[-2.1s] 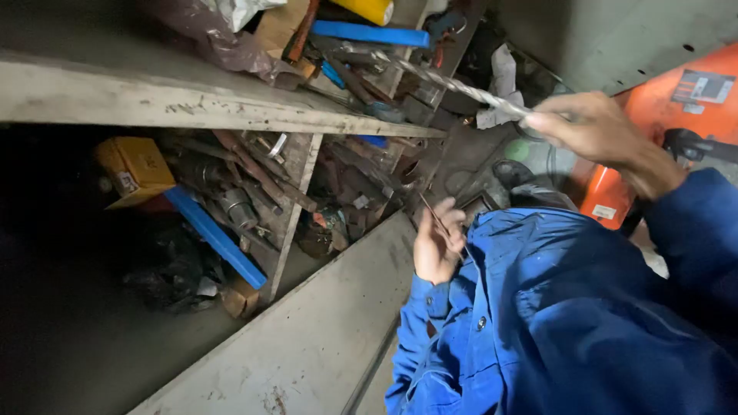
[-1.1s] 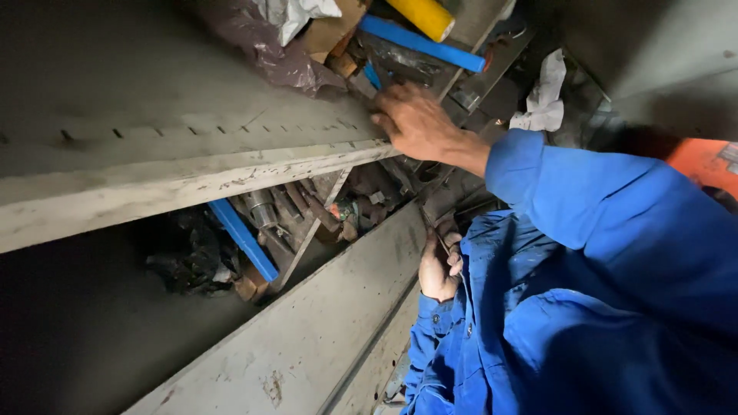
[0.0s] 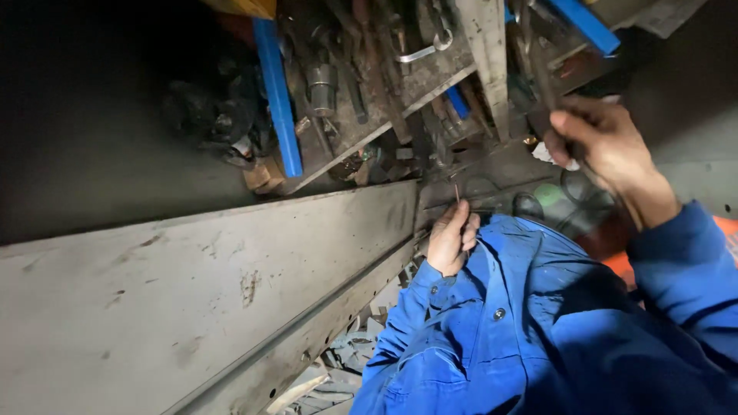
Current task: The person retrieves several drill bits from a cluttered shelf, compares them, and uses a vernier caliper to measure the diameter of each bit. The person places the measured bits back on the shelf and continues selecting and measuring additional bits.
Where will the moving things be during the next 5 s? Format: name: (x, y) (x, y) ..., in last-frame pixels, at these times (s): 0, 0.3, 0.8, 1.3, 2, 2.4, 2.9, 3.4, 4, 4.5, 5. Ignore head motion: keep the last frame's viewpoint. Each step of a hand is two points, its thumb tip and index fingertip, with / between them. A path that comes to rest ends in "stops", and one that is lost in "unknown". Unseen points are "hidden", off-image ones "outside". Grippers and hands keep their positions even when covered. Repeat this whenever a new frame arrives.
thin small drill bit: (459, 202) (467, 201) (485, 199) (451, 225) hidden hidden hidden hidden hidden (406, 274) (401, 265)
grey taper-shank drill bit: (548, 86) (554, 126) (514, 188) (477, 214) (412, 226) (419, 222) (447, 208) (457, 211) (442, 230) (416, 267) (415, 263)
long rusty drill bit: (381, 81) (381, 81) (381, 81) (381, 81) (381, 81) (381, 81) (381, 81) (381, 81) (381, 81) (375, 130) (366, 118)
left hand: (461, 205)/(471, 212) (477, 193)/(483, 196) (496, 210)/(511, 198) (463, 238)/(478, 239) (410, 236)/(428, 235) (415, 229)/(431, 224) (444, 217)/(467, 220) (456, 220)/(481, 223) (445, 241)/(456, 235) (416, 274)/(427, 268) (411, 269)/(426, 264)
right hand: (553, 116)/(546, 123) (559, 200)/(541, 192) (512, 254)/(490, 240) (475, 279)/(458, 270) (467, 236)/(466, 225) (579, 78)/(588, 66) (561, 21)/(562, 23) (544, 32)/(541, 31) (448, 134)/(448, 137) (391, 158)/(394, 165) (376, 161)/(381, 154)

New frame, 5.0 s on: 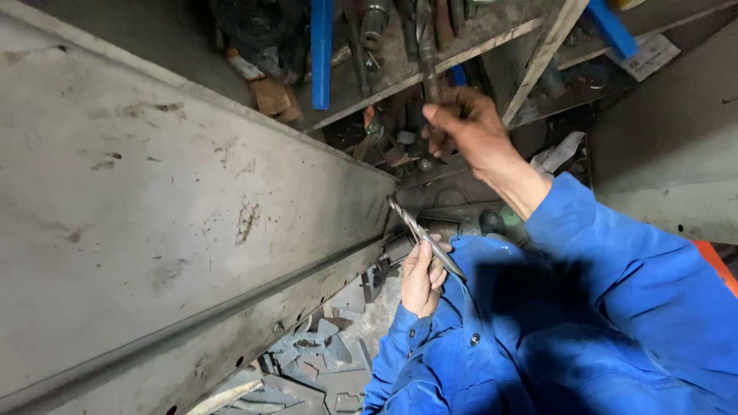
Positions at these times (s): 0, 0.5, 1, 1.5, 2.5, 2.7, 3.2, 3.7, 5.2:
thin small drill bit: (411, 239) (409, 229) (414, 241) (418, 252) (394, 246) (391, 227) (417, 173) (412, 224) (443, 249)
grey taper-shank drill bit: (427, 239) (419, 227) (414, 200) (477, 45) hidden hidden hidden hidden hidden
long rusty drill bit: (429, 63) (424, 50) (431, 84) stops
dark blue-grey drill bit: hidden hidden hidden hidden hidden (455, 73) (431, 140) (439, 178) (477, 209)
left hand: (422, 243)/(437, 240) (419, 237)/(430, 231) (417, 215)/(419, 203) (412, 246)/(430, 240) (394, 248)/(408, 247) (397, 222)/(413, 219) (429, 178)/(433, 159) (429, 227)/(436, 209) (456, 246)/(466, 230)
right hand: (429, 110)/(430, 108) (432, 85)/(433, 94) (441, 249)/(446, 255) (485, 90)/(481, 108) (441, 70)/(457, 67) (445, 147)/(471, 143) (451, 206)/(459, 201) (457, 219)/(453, 204) (486, 179)/(477, 172)

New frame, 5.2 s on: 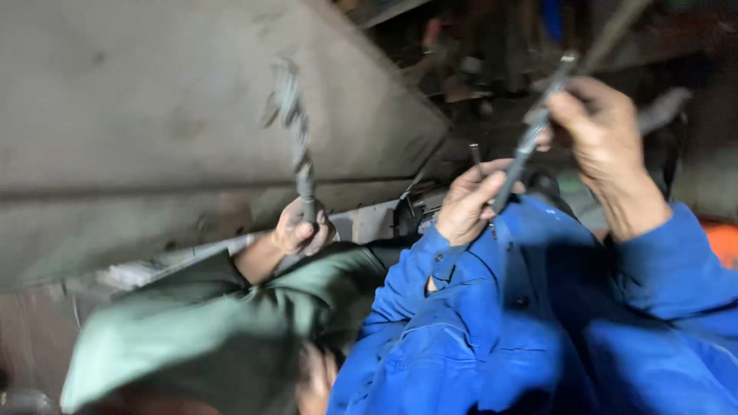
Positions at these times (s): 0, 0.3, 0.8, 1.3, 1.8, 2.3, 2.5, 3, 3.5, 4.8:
thin small drill bit: (482, 179) (462, 168) (445, 174) (449, 182) (460, 195) (443, 137) (443, 110) (425, 13) outside (392, 182)
dark blue-grey drill bit: (532, 136) (505, 112) (479, 117) (494, 115) (491, 120) (473, 63) (469, 38) outside outside hidden
left hand: (496, 177)/(512, 162) (474, 158)/(487, 145) (454, 160)/(467, 147) (456, 173)/(472, 171) (474, 199)/(484, 189) (461, 130)/(461, 127) (462, 103)/(462, 106) outside/(437, 12) outside (415, 189)/(419, 180)
right hand: (552, 96)/(542, 91) (517, 74)/(520, 74) (493, 71)/(493, 72) (514, 66)/(518, 62) (513, 82)/(501, 79) (564, 113)/(549, 102) (580, 114)/(566, 105) (586, 109)/(575, 101) (587, 109)/(575, 103) (514, 112)/(500, 100)

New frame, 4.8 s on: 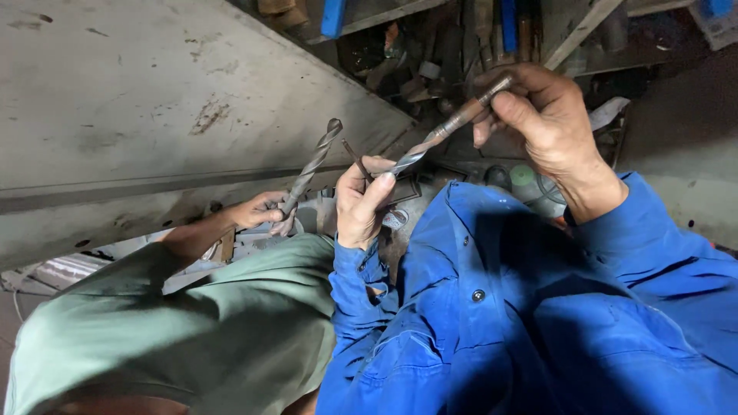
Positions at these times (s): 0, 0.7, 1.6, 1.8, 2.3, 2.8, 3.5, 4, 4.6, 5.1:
thin small drill bit: (363, 171) (378, 171) (376, 179) (372, 190) (352, 227) (338, 235) (340, 221) (331, 223) (334, 227) (367, 217)
shiny drill bit with rusty shank: (450, 127) (470, 139) (475, 133) (463, 135) (409, 167) (393, 183) (399, 172) (387, 173) (386, 176) (407, 181)
left hand: (388, 179)/(392, 169) (410, 182)/(408, 164) (398, 180)/(402, 162) (384, 183)/(394, 166) (353, 217)/(359, 198) (338, 228)/(341, 213) (340, 215)/(344, 206) (333, 218)/(331, 215) (338, 219)/(338, 208) (378, 208)/(378, 192)
right hand: (496, 99)/(481, 84) (525, 124)/(517, 102) (535, 111)/(523, 99) (521, 104)/(510, 104) (450, 131)/(447, 137) (438, 138)/(433, 158) (441, 127)/(444, 151) (424, 123)/(430, 152) (423, 136)/(424, 151) (443, 143)/(432, 165)

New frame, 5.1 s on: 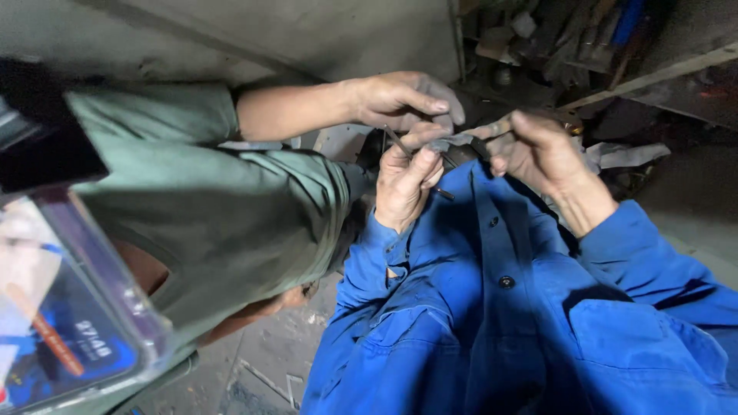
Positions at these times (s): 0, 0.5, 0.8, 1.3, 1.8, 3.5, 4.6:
thin small drill bit: (412, 158) (475, 133) hidden hidden hidden hidden (529, 135)
shiny drill bit with rusty shank: (467, 137) (494, 137) (499, 119) (493, 148) (493, 146) (518, 158) (532, 157)
left hand: (429, 153)/(437, 136) (500, 141)/(507, 124) (498, 130)/(505, 121) (486, 139)/(496, 153) (419, 136)/(422, 125) (517, 150)/(510, 169) (528, 152)/(531, 162)
right hand: (520, 113)/(494, 131) (503, 138)/(481, 159) (515, 153)/(496, 183) outside outside unknown

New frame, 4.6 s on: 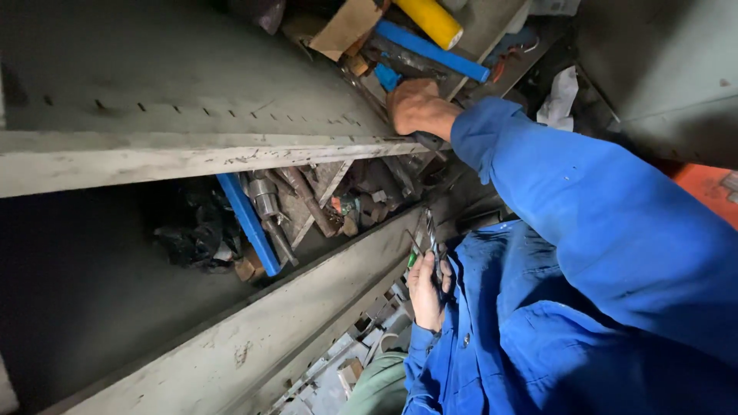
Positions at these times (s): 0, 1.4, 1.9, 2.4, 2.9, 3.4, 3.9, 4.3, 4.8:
thin small drill bit: (416, 248) (417, 253) (410, 255) (405, 273) (389, 294) (379, 308) (369, 324) (374, 357) hidden
shiny drill bit with rusty shank: (435, 251) (431, 252) (423, 250) (418, 269) (398, 287) (387, 302) (380, 318) (383, 344) (384, 356)
vernier caliper: hidden hidden hidden hidden (439, 84) (535, 205) (501, 286) (454, 287) (439, 345)
left hand: (428, 254)/(440, 253) (425, 257)/(437, 265) (416, 256)/(428, 255) (412, 275)/(424, 268) (392, 292)/(405, 281) (380, 310)/(395, 296) (377, 330)/(389, 315) (387, 364)/(389, 342) (385, 371)/(388, 349)

